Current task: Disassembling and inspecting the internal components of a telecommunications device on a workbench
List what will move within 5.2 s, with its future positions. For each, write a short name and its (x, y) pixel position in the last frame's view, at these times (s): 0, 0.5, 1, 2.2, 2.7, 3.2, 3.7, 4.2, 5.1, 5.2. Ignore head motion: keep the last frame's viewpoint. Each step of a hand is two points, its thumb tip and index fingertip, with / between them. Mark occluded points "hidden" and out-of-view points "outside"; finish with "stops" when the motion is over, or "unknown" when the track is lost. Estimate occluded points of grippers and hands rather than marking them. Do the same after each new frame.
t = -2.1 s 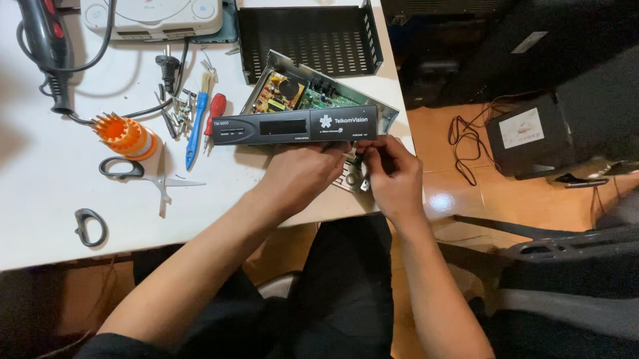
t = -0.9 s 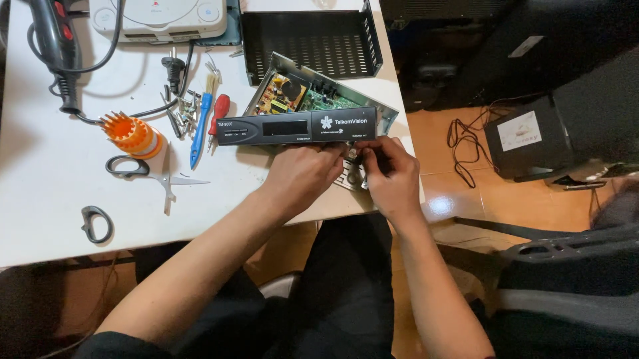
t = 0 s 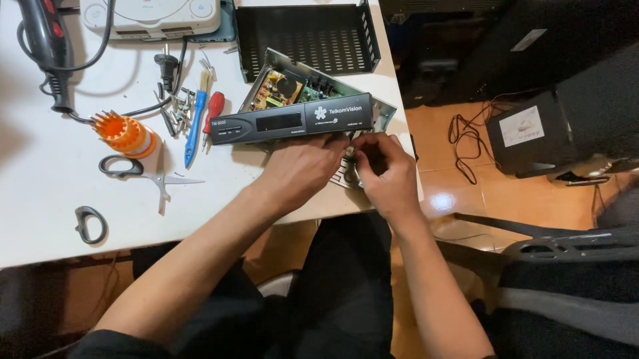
open metal set-top box chassis with circuit boards: (316, 100) (316, 100) (316, 100) (316, 100) (316, 100) (316, 100) (316, 100) (297, 102) (287, 115) (286, 115)
black TelkomVision front panel with card reader: (293, 120) (290, 120) (292, 120) (288, 125) (292, 151) (294, 161) (287, 165) (273, 165) (259, 159) (257, 158)
left hand: (345, 153)/(346, 146) (329, 156)/(346, 142) (328, 158)/(343, 145) (329, 149)/(329, 150) (316, 179)/(325, 174) (313, 185)/(320, 140) (300, 174)/(296, 168) (289, 166)/(283, 172) (340, 202)/(317, 126) (351, 185)/(319, 121)
right hand: (359, 153)/(357, 143) (355, 157)/(356, 148) (361, 164)/(358, 160) (352, 156)/(357, 145) (376, 144)/(383, 116) (377, 135)/(365, 116) (380, 131)/(373, 121) (373, 141)/(365, 123) (351, 151)/(349, 146) (351, 148)/(351, 147)

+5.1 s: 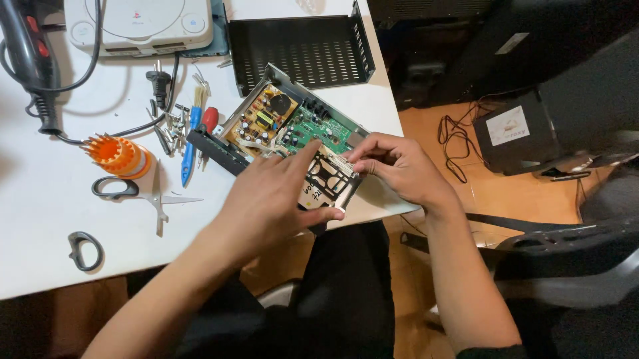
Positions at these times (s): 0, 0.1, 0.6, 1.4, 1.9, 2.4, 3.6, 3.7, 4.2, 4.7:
open metal set-top box chassis with circuit boards: (292, 140) (290, 139) (292, 139) (292, 128) (292, 122) (287, 125) (288, 131) stops
black TelkomVision front panel with card reader: (260, 177) (257, 177) (258, 178) (250, 159) (250, 158) (247, 161) (238, 165) stops
left hand: (343, 218)/(317, 142) (352, 200)/(319, 137) (347, 199)/(319, 139) (344, 184)/(317, 135) (346, 189)/(321, 132) (339, 190)/(316, 134) (335, 196)/(311, 144) (337, 196)/(309, 146) (346, 189)/(315, 148) (343, 191)/(314, 153)
right hand: (351, 167)/(350, 161) (352, 164)/(351, 162) (339, 158)/(341, 170) (329, 141)/(343, 155) (339, 145)/(342, 158) (338, 141)/(333, 158) (330, 165)/(339, 176) (330, 155)/(338, 176) (331, 156)/(346, 174) (332, 162)/(325, 173)

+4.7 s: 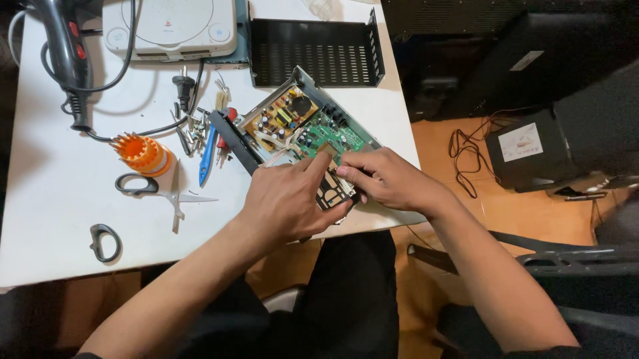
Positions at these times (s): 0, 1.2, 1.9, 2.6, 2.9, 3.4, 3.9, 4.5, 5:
open metal set-top box chassis with circuit boards: (306, 140) (301, 143) (300, 150) (311, 152) (304, 143) (292, 131) (292, 135) (306, 137) (320, 132)
black TelkomVision front panel with card reader: (258, 170) (250, 171) (253, 182) (282, 198) (294, 191) (294, 191) (294, 191) (294, 191) (308, 193)
left hand: (353, 199)/(327, 161) (345, 207)/(318, 167) (315, 175)/(316, 162) (319, 159)/(319, 157) (265, 107)/(263, 75) (286, 114)/(278, 58) (280, 122)/(274, 97) (279, 113)/(275, 89) (352, 147)/(353, 132)
right hand: (344, 170)/(337, 181) (340, 178)/(346, 192) (346, 146)/(339, 133) (360, 118)/(358, 111) (351, 101)/(348, 96) (342, 91)/(338, 84) (340, 94)/(338, 85) (385, 130)/(381, 118) (374, 137)/(371, 141)

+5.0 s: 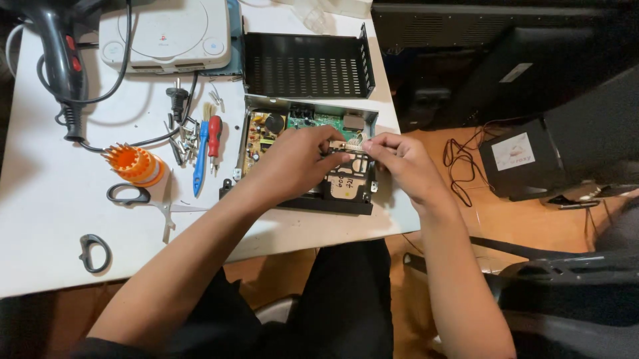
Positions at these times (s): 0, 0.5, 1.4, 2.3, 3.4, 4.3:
black TelkomVision front panel with card reader: (298, 201) (295, 200) (304, 178) (296, 126) (287, 148) (289, 147)
left hand: (342, 156)/(343, 141) (348, 169)/(345, 142) (340, 195)/(343, 163) (327, 143)/(317, 105) (331, 181)/(328, 153) (334, 178)/(319, 188)
right hand: (363, 147)/(361, 150) (360, 144)/(359, 145) (357, 138)/(350, 132) (356, 162)/(361, 154) (344, 170)/(349, 161) (345, 173)/(352, 159)

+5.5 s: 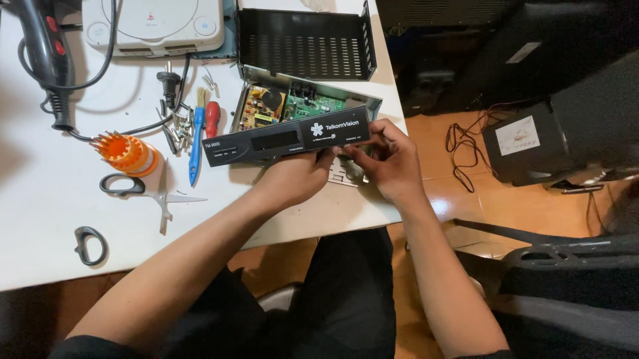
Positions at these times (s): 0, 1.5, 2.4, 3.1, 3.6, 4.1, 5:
black TelkomVision front panel with card reader: (288, 139) (282, 136) (287, 153) (281, 182) (285, 173) (277, 157) (272, 185)
left hand: (336, 148)/(329, 150) (327, 143)/(321, 161) (309, 200)/(320, 179) (292, 189)/(301, 189) (309, 168)/(307, 174) (285, 147)/(296, 165) (291, 204)/(298, 198)
right hand: (340, 149)/(353, 135) (349, 143)/(357, 135) (355, 154)/(361, 149) (341, 222)/(366, 211) (348, 212)/(365, 191) (359, 164)/(365, 144) (357, 162)/(352, 136)

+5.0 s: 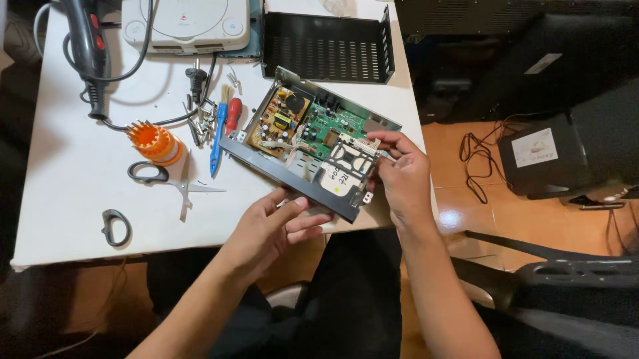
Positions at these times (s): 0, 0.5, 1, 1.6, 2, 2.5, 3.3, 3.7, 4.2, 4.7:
left hand: (307, 198)/(314, 194) (309, 206)/(317, 183) (358, 154)/(354, 143) (367, 157)/(357, 140) (364, 160)/(350, 143) (367, 162)/(355, 146) (353, 159)/(349, 136) (249, 112)/(255, 106) (267, 140)/(265, 137) (301, 136)/(284, 135)
right hand: (373, 162)/(368, 137) (374, 159)/(371, 136) (375, 145)/(371, 129) (362, 138)/(366, 126) (357, 135)/(367, 125) (359, 135)/(372, 126) (365, 132)/(366, 124) (368, 138)/(367, 139) (304, 155)/(309, 137) (311, 152)/(309, 140)

